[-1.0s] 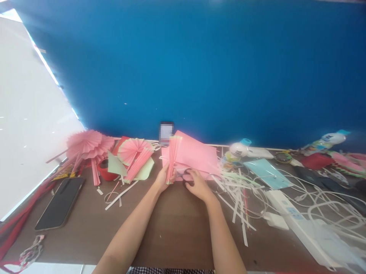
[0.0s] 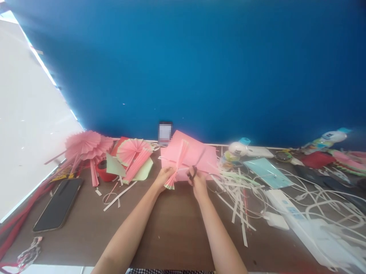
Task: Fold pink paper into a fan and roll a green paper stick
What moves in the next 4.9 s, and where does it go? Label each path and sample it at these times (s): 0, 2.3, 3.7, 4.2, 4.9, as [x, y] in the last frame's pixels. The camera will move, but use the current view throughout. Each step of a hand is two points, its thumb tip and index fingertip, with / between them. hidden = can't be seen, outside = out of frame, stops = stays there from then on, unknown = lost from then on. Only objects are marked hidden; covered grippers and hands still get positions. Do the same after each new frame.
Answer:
black-handled scissors: [195, 168] [189, 172] [181, 177] [180, 179] [180, 180]
left hand: [176, 169]/[177, 170] [173, 166]/[172, 165] [177, 175]/[172, 161] [175, 174]/[169, 159] [177, 175]/[169, 159]
right hand: [190, 167]/[188, 172] [185, 173]/[189, 178] [182, 180]/[181, 185] [180, 178]/[177, 184] [179, 178]/[178, 186]

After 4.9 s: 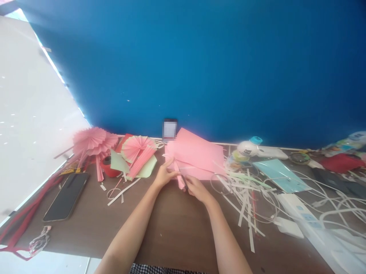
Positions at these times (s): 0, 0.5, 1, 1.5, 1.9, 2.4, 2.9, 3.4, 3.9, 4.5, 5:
black-handled scissors: [184, 179] [184, 178] [183, 178] [183, 178] [183, 177] [190, 170] [195, 169] stops
pleated pink and green paper: [177, 168] [176, 167] [175, 167] [175, 167] [174, 166] [172, 165] [175, 170] [180, 163] [181, 163] [185, 163] [188, 160]
left hand: [180, 174]/[173, 157] [180, 172]/[172, 156] [179, 171]/[171, 155] [175, 166]/[172, 155] [175, 165]/[171, 154] [172, 162]/[172, 155] [174, 170]/[180, 162] [173, 168]/[177, 162] [165, 158]/[169, 156] [159, 156]/[162, 152] [155, 154]/[162, 151]
right hand: [183, 177]/[181, 184] [182, 176]/[182, 183] [181, 176]/[185, 183] [182, 176]/[185, 183] [183, 176]/[186, 182] [188, 170]/[190, 176] [196, 168]/[196, 166] [196, 168]/[198, 170] [199, 167]/[200, 167] [202, 166]/[201, 166] [209, 167]/[207, 166]

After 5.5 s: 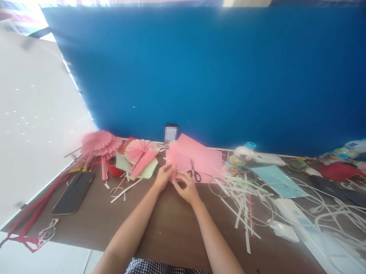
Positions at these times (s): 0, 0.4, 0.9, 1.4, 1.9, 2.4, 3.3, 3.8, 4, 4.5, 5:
pleated pink and green paper: [173, 162] [184, 167] [187, 174] [190, 176] [188, 177] [188, 176] [183, 173] [179, 173] stops
pleated pink and green paper: [143, 164] [143, 164] [143, 164] [146, 160] [160, 171] [171, 176] [173, 174] stops
left hand: [175, 167]/[176, 164] [182, 175]/[185, 171] [187, 182]/[188, 178] [148, 164]/[147, 156] [160, 166]/[160, 165] [172, 170]/[174, 169] [174, 174]/[174, 164] [175, 173]/[169, 161] [174, 173]/[170, 160] [174, 174]/[172, 161] [174, 173]/[174, 162]
right hand: [176, 182]/[174, 178] [185, 173]/[188, 169] [188, 173]/[187, 173] [190, 173]/[190, 175] [187, 174]/[188, 176] [188, 173]/[187, 170] [184, 173]/[184, 167] [181, 174]/[180, 167] [180, 175]/[180, 166] [178, 175]/[178, 167] [177, 175]/[177, 167]

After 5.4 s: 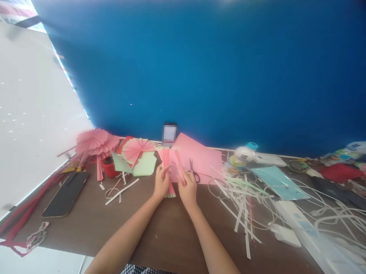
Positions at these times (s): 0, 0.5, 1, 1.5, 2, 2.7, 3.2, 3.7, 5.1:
pleated pink and green paper: [181, 170] [174, 176] [181, 174] [181, 173] [179, 172] [179, 173] [181, 179] [183, 184] [183, 184]
pleated pink and green paper: [168, 173] [167, 172] [169, 172] [169, 172] [170, 173] [170, 173] [165, 173] [179, 183] [188, 182]
left hand: [168, 171]/[170, 165] [168, 169]/[170, 170] [170, 172]/[168, 162] [169, 172]/[165, 161] [172, 173]/[168, 162] [174, 176]/[170, 163] [169, 172]/[166, 164] [178, 186]/[180, 183] [172, 196]/[176, 197]
right hand: [181, 176]/[179, 167] [174, 179]/[176, 168] [180, 174]/[183, 168] [181, 173]/[184, 167] [180, 174]/[183, 167] [179, 174]/[182, 168] [180, 176]/[181, 171] [183, 175]/[186, 170] [207, 171]/[208, 173]

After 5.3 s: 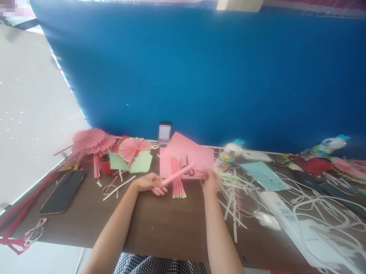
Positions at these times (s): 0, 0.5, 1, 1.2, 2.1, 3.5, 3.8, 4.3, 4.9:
pleated pink and green paper: [177, 178] [177, 178] [177, 178] [177, 178] [177, 178] [176, 176] [175, 172] [175, 164] [180, 168]
pleated pink and green paper: [178, 174] [145, 154] [150, 157] [152, 158] stops
thin white tape strip: hidden hidden [203, 161] [194, 159] [171, 163] [199, 166] [199, 157] [190, 165] [191, 169]
left hand: [164, 184]/[167, 184] [152, 164]/[149, 157] [148, 164]/[147, 158] [154, 165]/[152, 156] [165, 169]/[166, 166] [181, 185]/[173, 175] [170, 182]/[176, 173] [173, 178]/[176, 166] [180, 184]/[177, 166]
right hand: [209, 167]/[207, 169] [198, 172]/[200, 172] [199, 170]/[195, 164] [192, 167]/[190, 163] [178, 169]/[179, 166] [203, 164]/[201, 163] [208, 164]/[206, 163] [183, 166]/[185, 165] [182, 168]/[187, 167]

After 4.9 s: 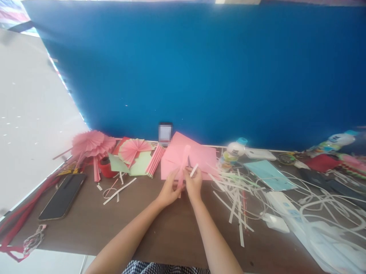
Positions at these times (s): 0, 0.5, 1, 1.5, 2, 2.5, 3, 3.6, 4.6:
pleated pink and green paper: [182, 169] [177, 181] [181, 182] [180, 172] [179, 171] [175, 161] [175, 172] [175, 173] [179, 170]
thin white tape strip: [194, 170] [185, 173] [187, 174] [191, 168] [189, 173] [184, 176] [176, 175] [176, 175] [176, 170]
left hand: [183, 186]/[178, 168] [170, 170]/[171, 165] [164, 166]/[164, 166] [161, 166]/[163, 166] [160, 166]/[161, 165] [156, 164]/[156, 161] [168, 171]/[171, 168] [171, 173]/[174, 170] [163, 167]/[164, 166]
right hand: [184, 169]/[189, 168] [177, 176]/[180, 170] [182, 178]/[181, 170] [188, 170]/[191, 166] [187, 170]/[187, 169] [182, 173]/[179, 172] [174, 174]/[174, 176] [176, 173]/[176, 176] [186, 174]/[177, 171]

